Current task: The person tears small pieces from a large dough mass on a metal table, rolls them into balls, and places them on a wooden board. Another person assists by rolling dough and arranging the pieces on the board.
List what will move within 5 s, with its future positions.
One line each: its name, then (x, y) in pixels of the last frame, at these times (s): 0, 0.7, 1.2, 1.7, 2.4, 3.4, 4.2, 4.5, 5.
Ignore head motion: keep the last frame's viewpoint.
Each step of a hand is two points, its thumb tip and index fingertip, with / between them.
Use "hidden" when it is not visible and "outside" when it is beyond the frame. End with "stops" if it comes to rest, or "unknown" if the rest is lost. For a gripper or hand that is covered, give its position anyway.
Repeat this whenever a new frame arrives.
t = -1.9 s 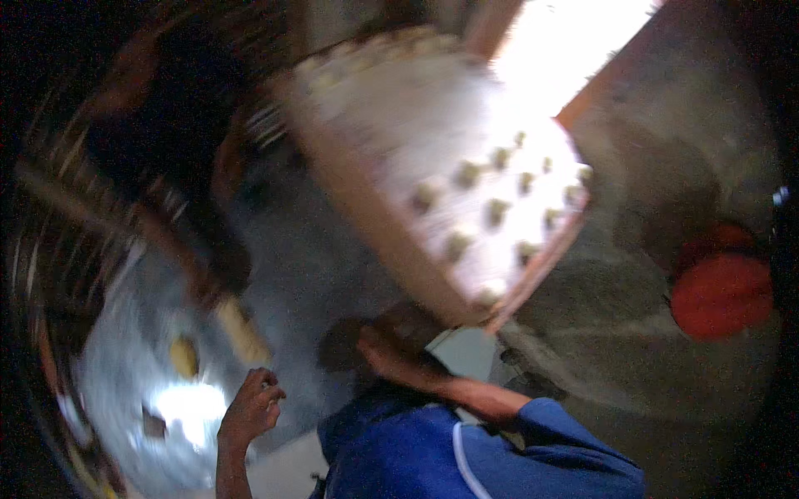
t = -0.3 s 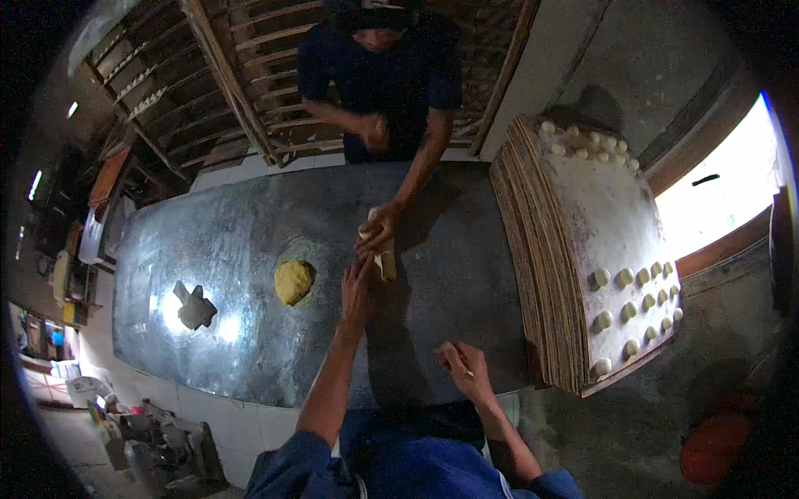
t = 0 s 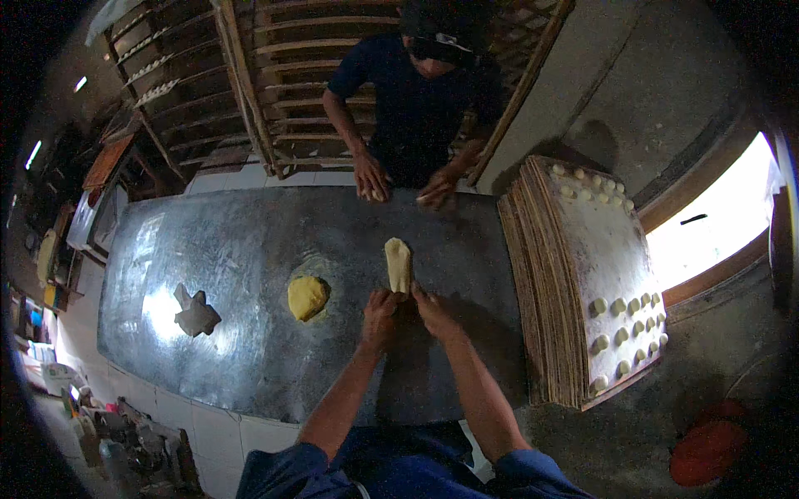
pale dough mass: (398, 264) (397, 284) (405, 303) (405, 303) (405, 303) (405, 303) (405, 303) (405, 303) (398, 317)
left hand: (400, 306)/(401, 290) (405, 306)/(411, 305) (411, 366)/(409, 366) (358, 353)/(347, 340) (358, 353)/(351, 348) (335, 375)/(329, 366) (569, 239)/(577, 199) (421, 351)/(408, 331) (400, 345)/(391, 330)
right hand: (416, 295)/(414, 301) (413, 333)/(409, 331) (354, 314)/(355, 306) (408, 370)/(425, 359) (430, 363)/(441, 362) (451, 382)/(456, 376) (600, 258)/(640, 234) (560, 373)/(586, 340) (392, 320)/(386, 325)

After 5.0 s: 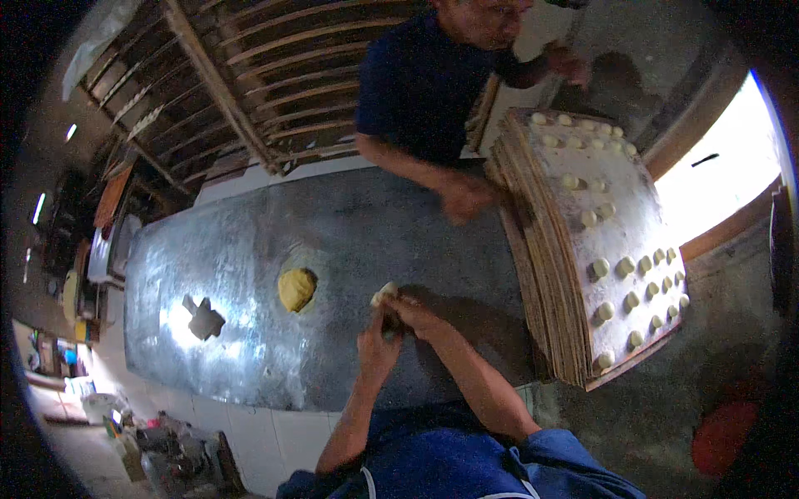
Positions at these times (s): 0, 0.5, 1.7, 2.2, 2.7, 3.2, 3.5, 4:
pale dough mass: (385, 297) (366, 360) (372, 234) stops
small dough ball: hidden hidden hidden hidden hidden hidden (331, 365) (356, 378)
left hand: (392, 325)/(382, 310) (310, 322)/(313, 340) (416, 346)/(412, 346) (348, 341)/(328, 328) (359, 359)/(349, 351) (332, 357)/(325, 351) (334, 369)/(326, 357) (361, 379)/(350, 368)
right hand: (382, 300)/(381, 305) (385, 370)/(386, 358) (367, 298)/(367, 294) (420, 331)/(428, 320) (421, 363)/(427, 352) (456, 348)/(461, 342) (459, 354)/(463, 348) (408, 314)/(408, 305)

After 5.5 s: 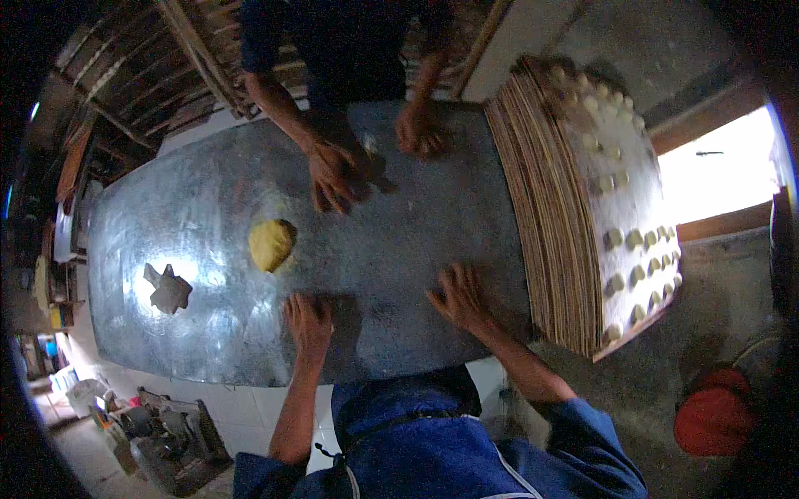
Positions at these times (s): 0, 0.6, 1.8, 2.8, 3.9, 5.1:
small dough ball: hidden hidden (398, 273) (630, 154) stops
small dough piece: hidden hidden hidden (498, 265) (249, 448) hidden
left hand: (330, 309)/(317, 307) (326, 310)/(321, 305) (402, 304)/(414, 291) (503, 268)/(501, 255) (251, 432)/(256, 433) (366, 216)/(368, 204)
right hand: (430, 298)/(442, 287) (432, 319)/(440, 318) (456, 325)/(459, 318) (531, 340)/(529, 325) (293, 249)/(283, 217) (472, 320)/(462, 305)

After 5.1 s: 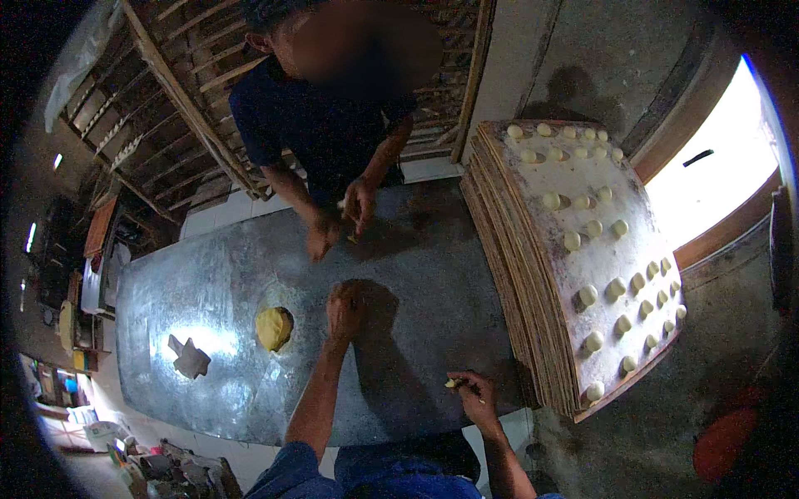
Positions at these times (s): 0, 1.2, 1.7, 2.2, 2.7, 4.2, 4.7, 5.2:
small dough piece: hidden (327, 410) (328, 413) (324, 415) (325, 407) hidden hidden (347, 310)
left hand: (358, 300)/(359, 289) (336, 399)/(336, 394) (336, 403)/(336, 398) (334, 404)/(332, 401) (334, 400)/(331, 398) (283, 335)/(279, 322) (383, 299)/(385, 289) (362, 356)/(365, 341)
right hand: (461, 388)/(449, 375) (387, 343)/(393, 314) (409, 358)/(414, 323) (397, 327)/(417, 293) (397, 364)/(423, 329) (379, 347)/(383, 316) (390, 393)/(392, 361) (389, 367)/(402, 338)

